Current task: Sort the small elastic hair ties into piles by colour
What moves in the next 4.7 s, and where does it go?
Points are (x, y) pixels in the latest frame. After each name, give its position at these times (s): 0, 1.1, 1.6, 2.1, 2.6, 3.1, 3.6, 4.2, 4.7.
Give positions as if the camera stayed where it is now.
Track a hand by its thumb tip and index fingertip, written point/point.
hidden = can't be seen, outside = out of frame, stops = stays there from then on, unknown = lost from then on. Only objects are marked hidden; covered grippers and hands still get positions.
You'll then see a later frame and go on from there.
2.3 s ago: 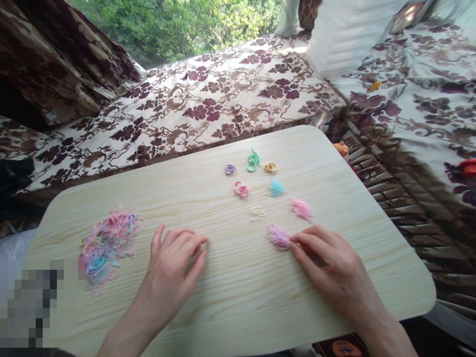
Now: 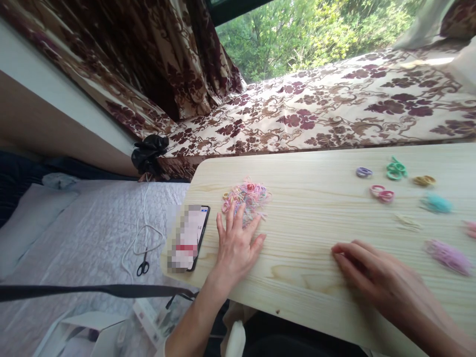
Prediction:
small blue hair tie: hidden (280, 237) (280, 237) (283, 239) (316, 253) (390, 237) (447, 205) hidden hidden
left hand: (262, 233)/(260, 216) (265, 236)/(263, 230) (261, 227)/(266, 226) (278, 233)/(281, 240) (309, 249)/(312, 256) (297, 240)/(304, 245) (281, 233)/(286, 231) (255, 227)/(258, 229) (256, 225)/(260, 226)
right hand: (337, 252)/(333, 255) (341, 253)/(336, 255) (340, 253)/(334, 255) (342, 254)/(335, 258) (332, 257)/(320, 251) (402, 238)/(389, 241) (459, 205)/(450, 209) (395, 237)/(386, 234) (339, 255)/(331, 256)

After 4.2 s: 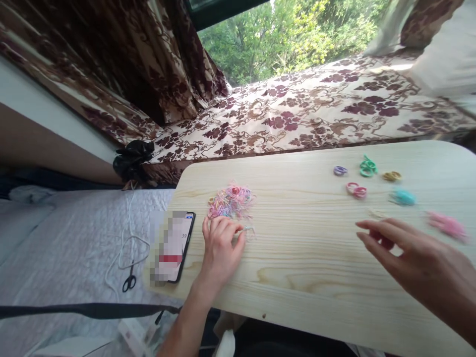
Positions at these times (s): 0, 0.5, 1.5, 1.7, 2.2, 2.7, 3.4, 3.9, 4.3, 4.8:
small blue hair tie: (251, 229) (248, 227) (273, 239) (285, 242) (299, 246) (341, 234) (410, 196) hidden hidden hidden
left hand: (241, 230)/(244, 232) (242, 228)/(246, 229) (266, 237)/(273, 245) (276, 241)/(283, 248) (289, 245)/(295, 251) (269, 230)/(277, 228) (261, 231)/(266, 228) (240, 229)/(245, 227) (244, 242)/(251, 242) (241, 241)/(245, 244)
right hand: (365, 232)/(360, 229) (319, 252)/(313, 253) (319, 253)/(310, 254) (315, 252)/(305, 251) (310, 248)/(298, 243) (349, 234)/(341, 237) (421, 196)/(412, 199) (351, 233)/(344, 233) (288, 249)/(282, 253) (288, 249)/(285, 256)

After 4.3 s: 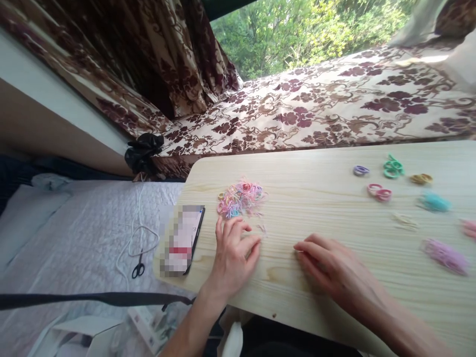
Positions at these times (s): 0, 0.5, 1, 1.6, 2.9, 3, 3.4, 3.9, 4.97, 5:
small pink hair tie: hidden (257, 238) (280, 248) (314, 255) outside outside hidden hidden hidden hidden
left hand: (255, 239)/(262, 240) (251, 238)/(255, 242) (274, 246)/(277, 252) (286, 246)/(293, 254) (293, 247)/(297, 245) (292, 246)/(297, 244) (271, 232)/(276, 234) (257, 234)/(266, 232) (251, 232)/(255, 238) (251, 232)/(255, 238)
right hand: (302, 250)/(295, 253) (302, 251)/(298, 257) (300, 258)/(292, 255) (323, 255)/(315, 262) outside outside outside/(455, 250) (316, 256)/(309, 259) stops

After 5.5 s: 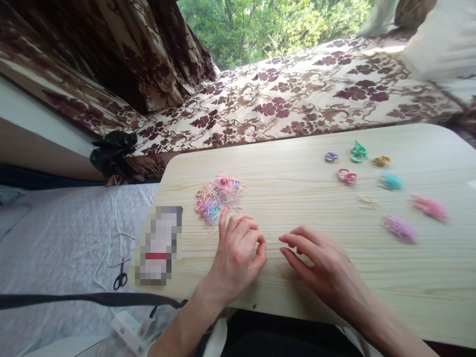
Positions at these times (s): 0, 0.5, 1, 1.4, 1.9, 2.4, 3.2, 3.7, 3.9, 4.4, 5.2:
small purple hair tie: (266, 241) (281, 245) (328, 243) (421, 231) hidden hidden hidden hidden hidden hidden hidden
small purple hair tie: hidden hidden hidden hidden hidden (244, 221) (253, 230) (272, 239) (277, 241) (341, 259) (415, 231)
left hand: (259, 237)/(263, 244) (269, 241)/(274, 249) (261, 234)/(266, 237) (261, 233)/(267, 233) (240, 222)/(245, 223) (237, 223)/(245, 222) (245, 230)/(249, 238) (263, 237)/(268, 246) (266, 239)/(271, 247) (257, 249)/(266, 249) (268, 212)/(275, 208)
right hand: (288, 244)/(279, 241) (291, 246)/(286, 250) (336, 242)/(331, 251) (434, 232)/(425, 235) (423, 235)/(412, 229) (314, 247)/(308, 243) (301, 246)/(293, 246) (287, 245)/(282, 243) (289, 243)/(284, 246) (350, 265)/(341, 265) (434, 230)/(417, 233)

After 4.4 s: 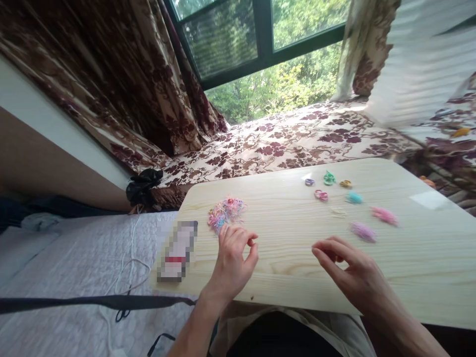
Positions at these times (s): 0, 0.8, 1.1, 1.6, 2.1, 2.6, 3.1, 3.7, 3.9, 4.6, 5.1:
small purple hair tie: (311, 248) (372, 233) hidden hidden hidden hidden hidden hidden hidden hidden hidden
small blue hair tie: hidden hidden hidden hidden hidden hidden hidden (223, 234) (224, 233) (225, 230) (228, 224)
left hand: (252, 243)/(258, 242) (257, 213)/(263, 212) (237, 210)/(243, 208) (219, 219)/(223, 221) (215, 242)/(222, 235) (219, 243)/(228, 228) (218, 245)/(227, 232) (218, 235)/(219, 236) (219, 236)/(220, 238) (221, 230)/(224, 232) (222, 227)/(226, 225)
right hand: (314, 248)/(313, 254) (382, 230)/(376, 236) (341, 226)/(342, 228) (249, 223)/(247, 230) (252, 235)/(252, 239) (254, 235)/(255, 242) stops

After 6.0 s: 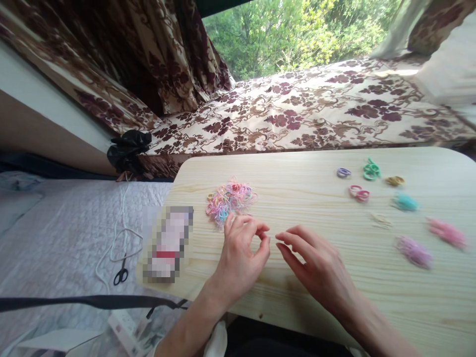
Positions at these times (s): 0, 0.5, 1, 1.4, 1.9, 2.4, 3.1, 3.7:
small blue hair tie: (273, 237) (307, 236) (388, 227) (427, 205) (413, 203) hidden hidden hidden
left hand: (263, 233)/(269, 232) (265, 228)/(272, 224) (272, 232)/(279, 227) (271, 235)/(278, 229) (268, 234)/(274, 228) (265, 231)/(271, 226) (219, 232)/(226, 230) (222, 236)/(226, 227)
right hand: (282, 243)/(277, 239) (314, 239)/(310, 241) (396, 231)/(390, 229) (437, 208)/(431, 206) (422, 203)/(415, 202) (411, 208)/(404, 206) (298, 250)/(294, 251) (297, 242)/(294, 239)

